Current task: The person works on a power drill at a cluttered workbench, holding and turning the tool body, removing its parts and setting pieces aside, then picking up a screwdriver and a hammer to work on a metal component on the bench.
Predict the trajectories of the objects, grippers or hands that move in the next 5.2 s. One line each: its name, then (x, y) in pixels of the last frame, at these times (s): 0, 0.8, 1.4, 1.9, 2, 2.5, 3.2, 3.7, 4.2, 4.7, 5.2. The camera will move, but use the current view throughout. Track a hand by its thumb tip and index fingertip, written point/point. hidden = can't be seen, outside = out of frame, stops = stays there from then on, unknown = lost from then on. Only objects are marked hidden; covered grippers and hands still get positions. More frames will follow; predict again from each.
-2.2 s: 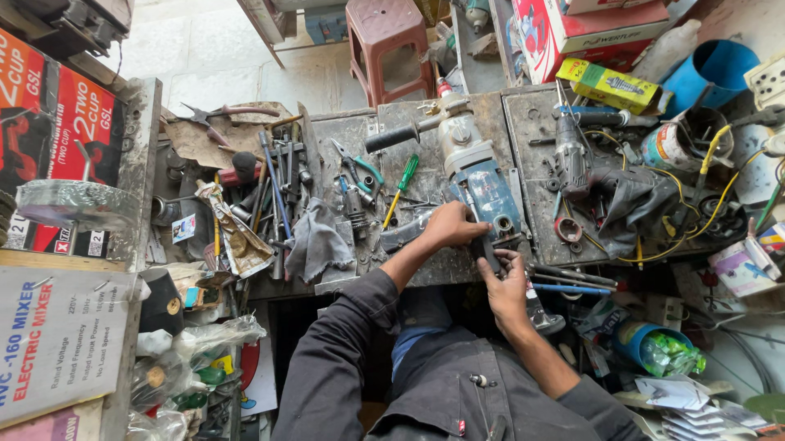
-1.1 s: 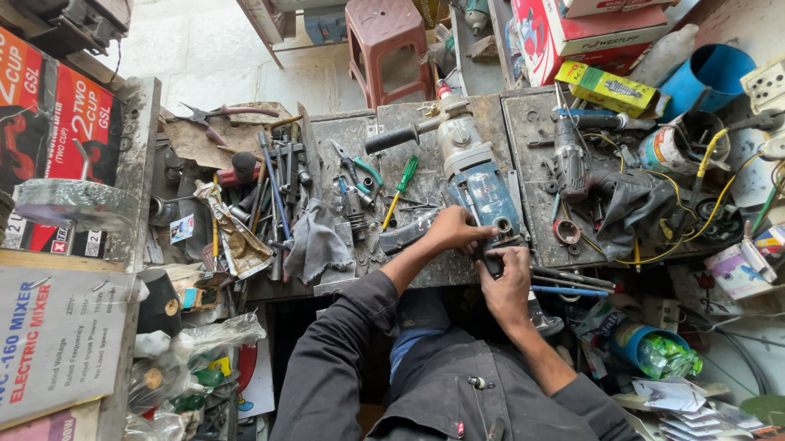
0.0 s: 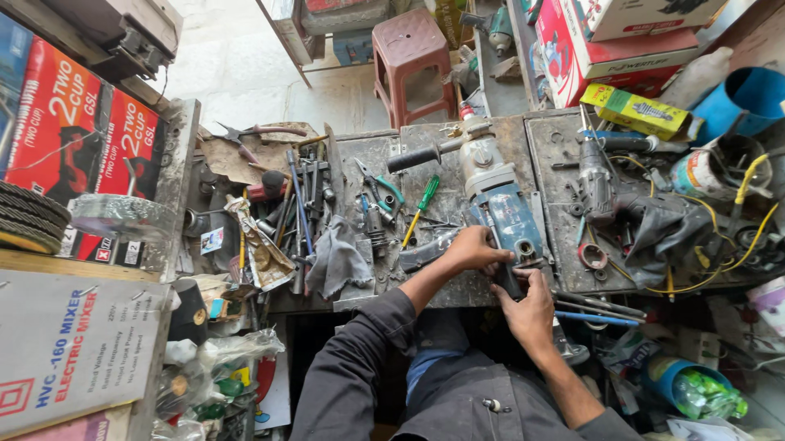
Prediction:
left hand: (510, 257)/(496, 256) (507, 251)/(492, 252) (510, 248)/(492, 252) (513, 251)/(494, 255) (516, 252)/(498, 256) (513, 253)/(493, 258) (511, 250)/(500, 254) (511, 250)/(500, 252) (510, 249)/(499, 252) (484, 217)/(482, 208) (484, 220)/(489, 208)
right hand: (495, 287)/(519, 273) (506, 281)/(507, 276) (506, 280)/(526, 271) (503, 281)/(522, 270) (502, 280)/(524, 271) (499, 283)/(522, 275) (508, 280)/(516, 278) (507, 279)/(516, 275) (511, 275)/(514, 274) (496, 279)/(511, 282) (500, 286)/(514, 283)

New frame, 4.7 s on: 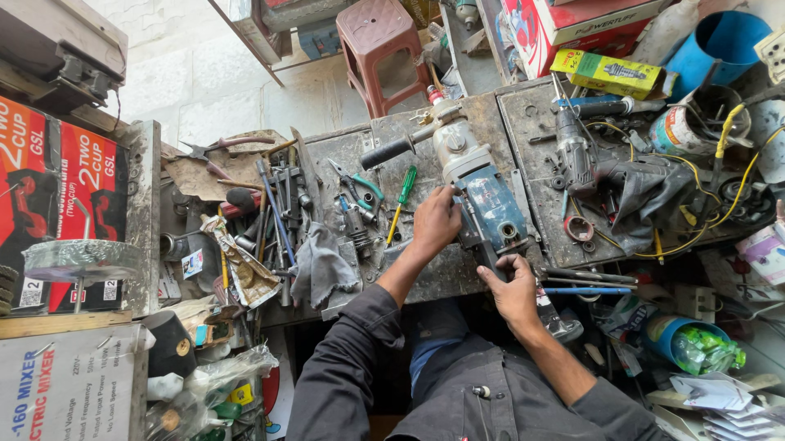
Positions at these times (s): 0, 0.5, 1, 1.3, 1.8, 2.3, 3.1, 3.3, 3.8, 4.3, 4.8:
black-handled screwdriver: (485, 244) (486, 247) (489, 263) (515, 266) (546, 256) (540, 248) (528, 218) (528, 218) (525, 217) (536, 226) (537, 234)
left hand: (461, 206)/(458, 197) (462, 210)/(465, 197) (470, 212)/(464, 205) (470, 208)/(464, 204) (471, 220)/(467, 215) (403, 223)/(404, 218) (498, 219)/(484, 176) (498, 220)/(483, 177) (497, 219)/(483, 176) (511, 252)/(530, 207) (509, 256)/(535, 218)
right hand: (481, 267)/(496, 268) (486, 274)/(500, 269) (505, 287)/(501, 288) (534, 284)/(526, 289) (559, 284)/(543, 277) (556, 274)/(542, 267) (531, 227)/(532, 223) (531, 226)/(532, 221) (531, 221)/(535, 216) (539, 233)/(545, 217) (540, 255)/(553, 247)

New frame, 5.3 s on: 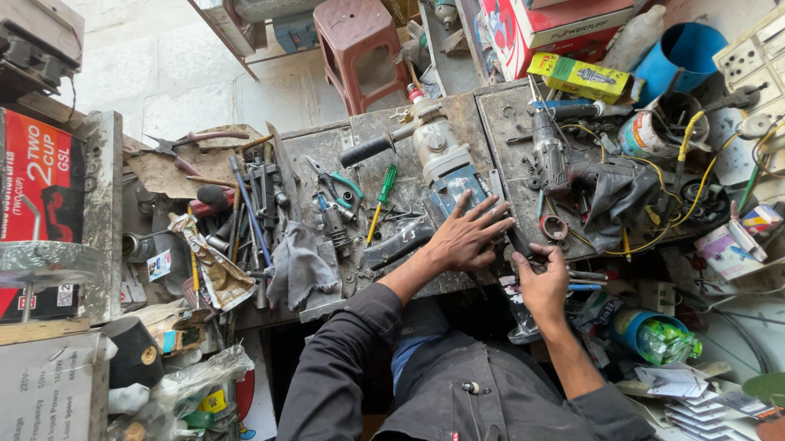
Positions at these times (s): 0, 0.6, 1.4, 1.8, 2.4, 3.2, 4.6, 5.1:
right hand: (516, 254)/(530, 249) (513, 253)/(528, 249) (527, 248)/(518, 245) (516, 255)/(532, 241) (531, 245)/(519, 252) (514, 255)/(526, 244) (516, 254)/(529, 244) (522, 247)/(527, 242)

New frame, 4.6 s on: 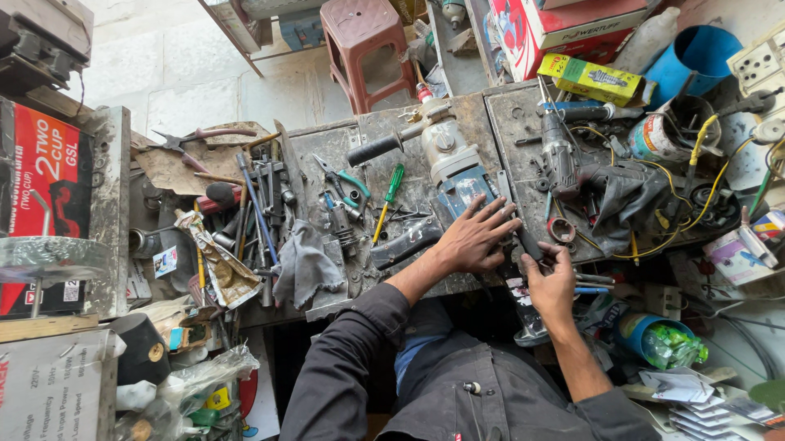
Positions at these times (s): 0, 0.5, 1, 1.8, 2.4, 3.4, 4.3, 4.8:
right hand: (525, 256)/(538, 246) (531, 249)/(536, 244) (521, 256)/(536, 247) (528, 255)/(536, 248) (528, 255)/(535, 248) (534, 248)/(524, 259) (535, 248)/(526, 253) (524, 254)/(538, 243)

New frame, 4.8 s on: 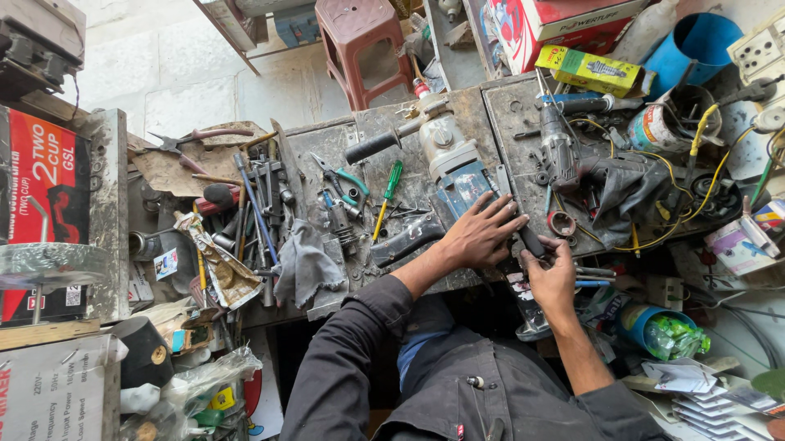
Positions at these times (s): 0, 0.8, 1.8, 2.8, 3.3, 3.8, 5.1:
right hand: (524, 249)/(538, 238) (524, 249)/(537, 235) (528, 250)/(539, 239) (537, 249)/(536, 241) (533, 242)/(524, 246) (524, 249)/(536, 237) (519, 257)/(534, 245)

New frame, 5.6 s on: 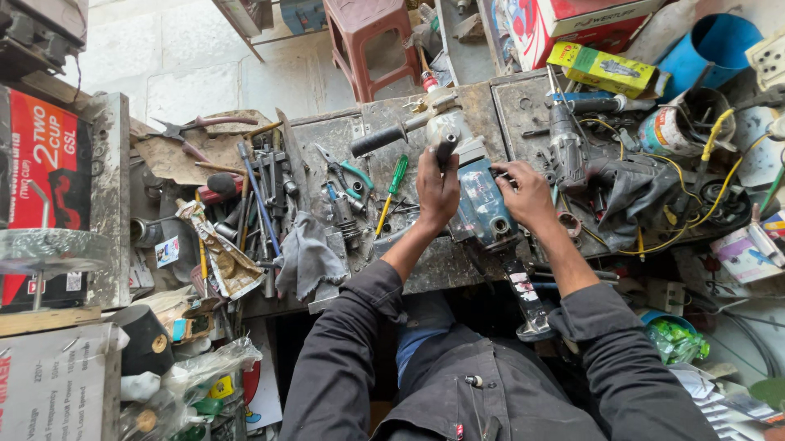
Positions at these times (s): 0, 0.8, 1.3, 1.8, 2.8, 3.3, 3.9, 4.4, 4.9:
black-handled screwdriver: (443, 159) (375, 141) (367, 136) (426, 171) (422, 201) stops
left hand: (455, 155)/(446, 151) (388, 134)/(389, 137) (380, 131)/(387, 134) (429, 178)/(417, 168) (453, 204)/(438, 187) (476, 256)/(437, 180) (481, 260)/(443, 196) (439, 178)/(428, 159) (419, 136)/(424, 98)
right hand: (498, 179)/(495, 165) (463, 198)/(463, 189) (453, 207)/(454, 189) (525, 282)/(544, 255) (524, 278)/(522, 263) (501, 265)/(504, 252) (508, 280)/(512, 261) (500, 275)/(536, 244) (494, 275)/(508, 241)

